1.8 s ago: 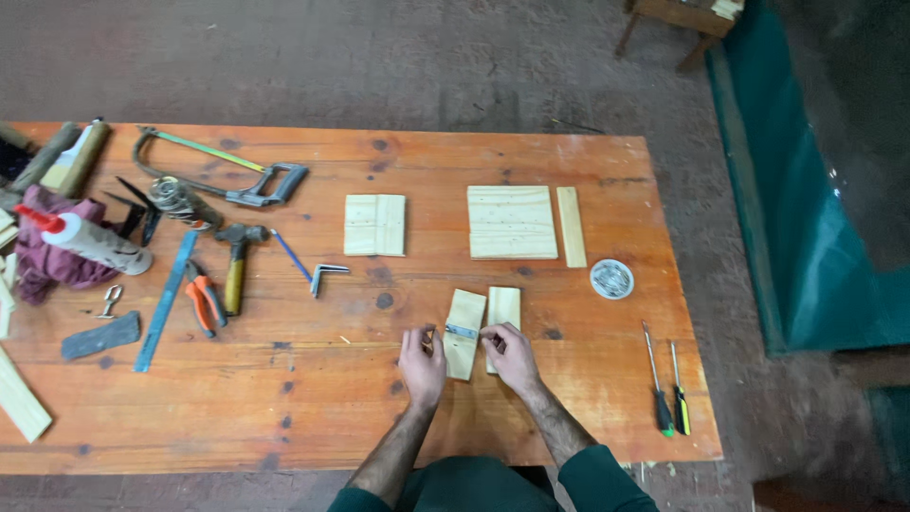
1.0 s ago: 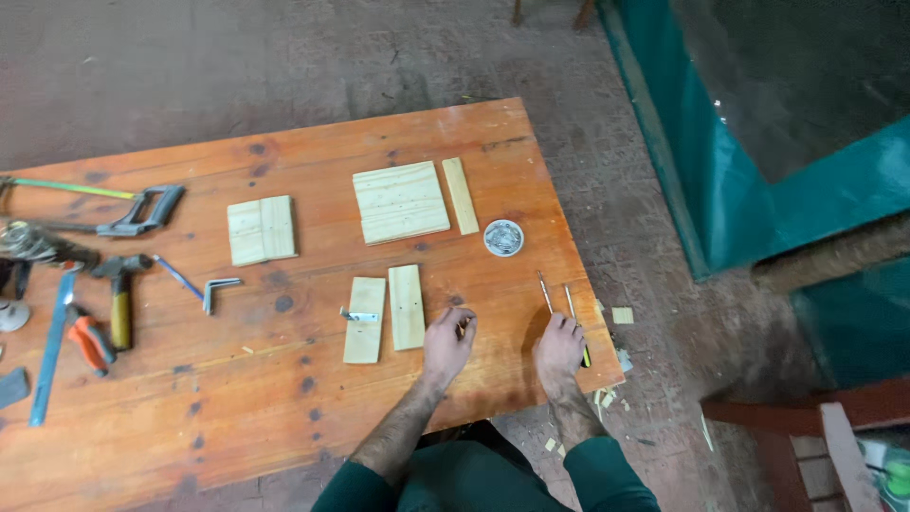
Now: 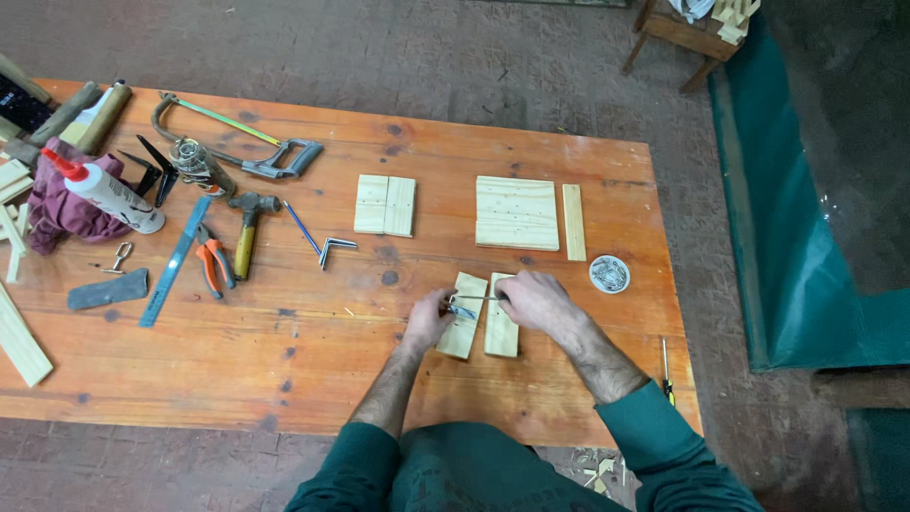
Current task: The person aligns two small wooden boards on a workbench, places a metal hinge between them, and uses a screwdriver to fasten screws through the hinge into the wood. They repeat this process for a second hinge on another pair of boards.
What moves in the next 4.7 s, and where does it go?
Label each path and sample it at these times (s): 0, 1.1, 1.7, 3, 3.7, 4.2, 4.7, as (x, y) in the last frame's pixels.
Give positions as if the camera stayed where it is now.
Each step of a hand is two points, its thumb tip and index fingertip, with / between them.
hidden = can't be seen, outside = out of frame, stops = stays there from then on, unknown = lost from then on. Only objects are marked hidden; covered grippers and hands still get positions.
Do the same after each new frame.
green and black handled screwdriver: (492, 299) (470, 306) hidden (456, 307) hidden hidden hidden
left hand: (456, 319)/(458, 291) (462, 317)/(463, 311) stops
right hand: (499, 303)/(502, 301) (482, 299)/(483, 303) (467, 305)/(464, 304) (470, 294)/(471, 289) (461, 293)/(458, 297) (465, 296)/(465, 288) (460, 297)/(462, 278)

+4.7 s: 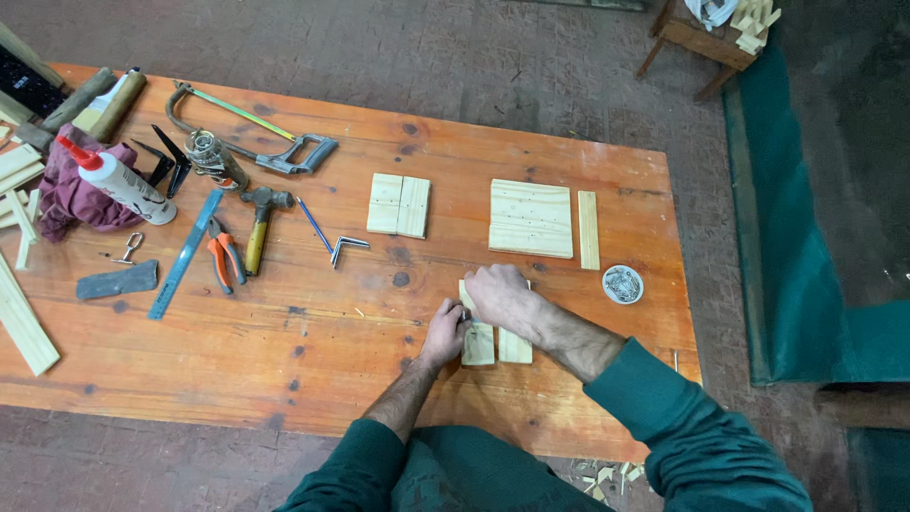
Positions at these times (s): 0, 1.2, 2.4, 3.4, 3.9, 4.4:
right hand: (475, 306)/(477, 286) (485, 301)/(482, 298) (485, 302)/(485, 302) (485, 310)/(475, 301) (485, 302)/(481, 300) (491, 311)/(489, 300)

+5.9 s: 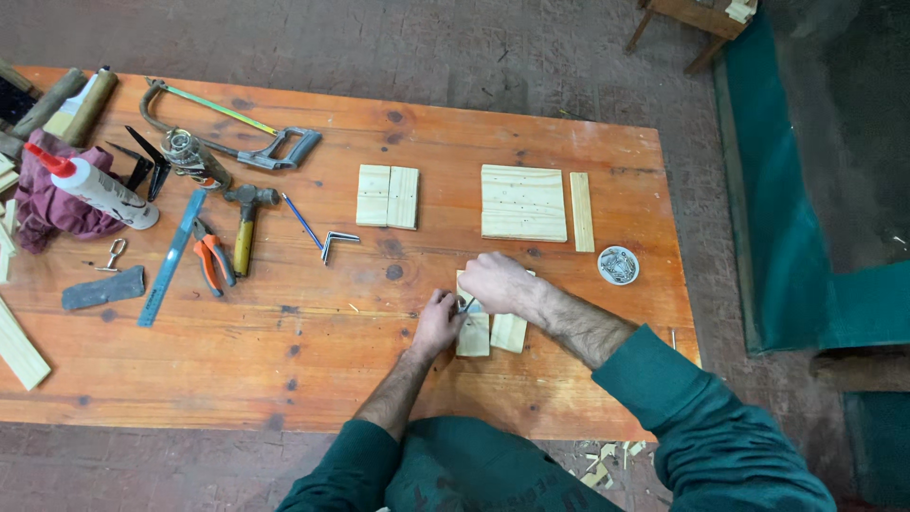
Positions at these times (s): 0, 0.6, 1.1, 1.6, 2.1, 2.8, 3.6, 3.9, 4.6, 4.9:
right hand: (487, 291)/(480, 289) (488, 290)/(481, 291) (485, 290)/(479, 286) (482, 293)/(480, 291) (467, 288)/(467, 282) (477, 297)/(477, 289) (462, 295)/(467, 293) (472, 293)/(470, 294) stops

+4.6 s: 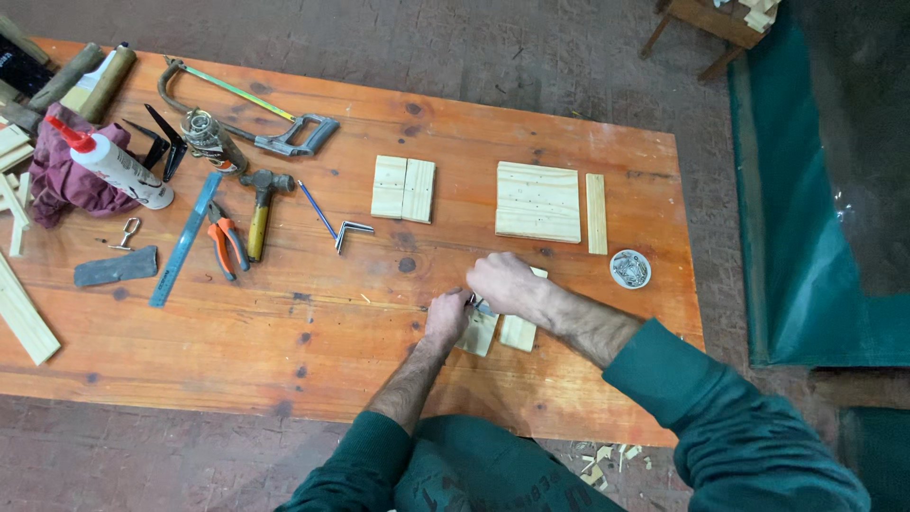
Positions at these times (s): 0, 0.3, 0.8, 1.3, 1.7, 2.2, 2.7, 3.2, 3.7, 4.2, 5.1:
green and black handled screwdriver: hidden (475, 297) (483, 303) (503, 295) (580, 304) (614, 323) (689, 339) (723, 354) (673, 330) (582, 321) (540, 326)
small wooden board with bracket: (482, 317) (479, 317) (479, 317) (481, 310) (480, 312) (488, 323) (476, 314) (476, 314) (476, 314) (481, 306) (464, 303)
metal angle bracket: (482, 307) (481, 309) (482, 310) (482, 307) (481, 309) (477, 309) (474, 309) (474, 309) (474, 309) (479, 309) (463, 297)
left hand: (469, 307)/(472, 302) (470, 307)/(471, 303) (466, 307)/(473, 304) (470, 307)/(474, 303) (468, 307)/(471, 299) (527, 292)/(527, 272) (610, 295)/(613, 289) (617, 276)/(619, 276) (604, 290)/(606, 287) (494, 325)/(495, 315) (464, 311)/(472, 304)
right hand: (493, 295)/(489, 289) (493, 290)/(494, 284) (496, 298)/(495, 292) (515, 293)/(523, 286) (594, 314)/(584, 308) (633, 336)/(622, 328) (709, 355)/(698, 346) (745, 370)/(732, 357) (690, 343)/(679, 333) (598, 330)/(588, 319) (557, 338)/(547, 326)

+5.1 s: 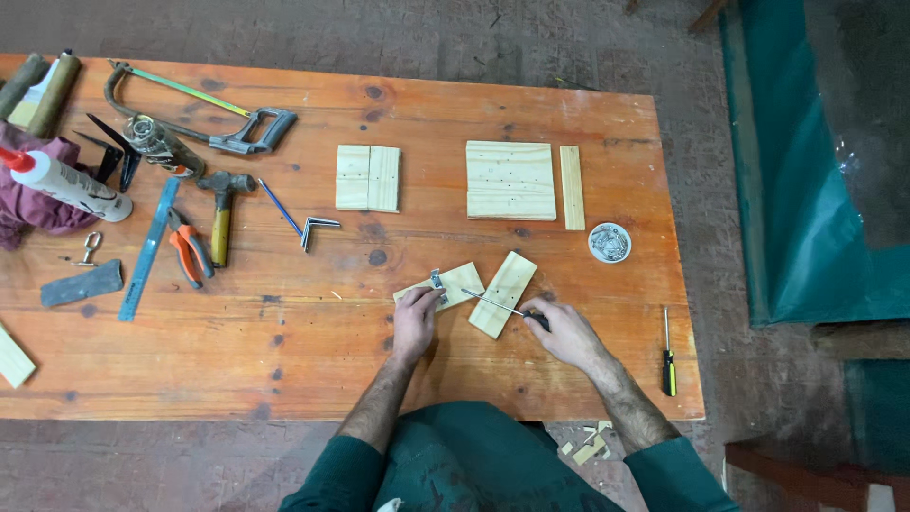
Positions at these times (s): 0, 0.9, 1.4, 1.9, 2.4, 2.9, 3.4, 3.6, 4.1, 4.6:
green and black handled screwdriver: (512, 310) (497, 304) (473, 293) (466, 290) (455, 287) (455, 283) (458, 285) (450, 292) (452, 286) (455, 283)
right hand: (529, 321)/(519, 309) (515, 315)/(512, 301) (485, 298)/(488, 289) (476, 296)/(482, 288) (459, 288)/(461, 268) (460, 278)/(466, 264) (466, 278)/(471, 276) (468, 290)/(467, 285) (463, 283)/(463, 271) (461, 279)/(470, 269)

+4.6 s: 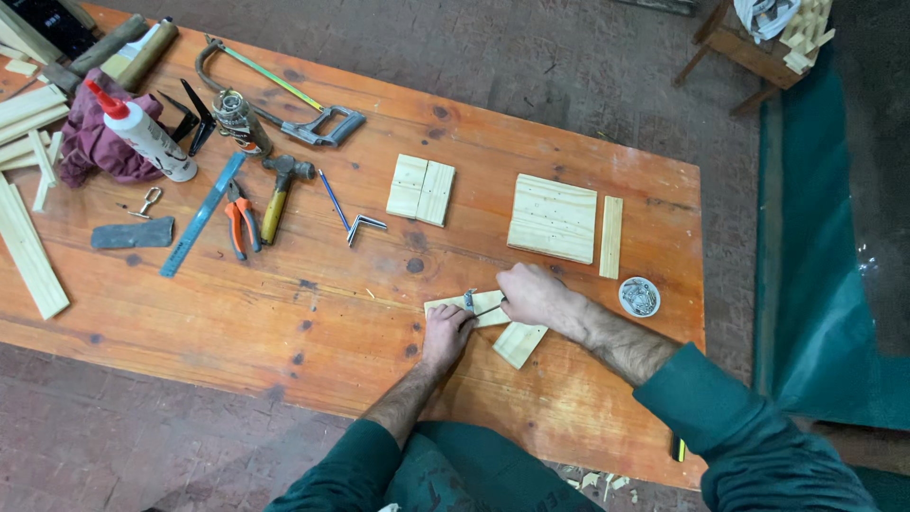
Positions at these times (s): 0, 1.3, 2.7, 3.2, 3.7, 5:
right hand: (504, 303)/(514, 295) (498, 310)/(497, 299) (497, 303)/(500, 295) (496, 306)/(497, 295) (490, 293)/(491, 284) (486, 298)/(486, 287)

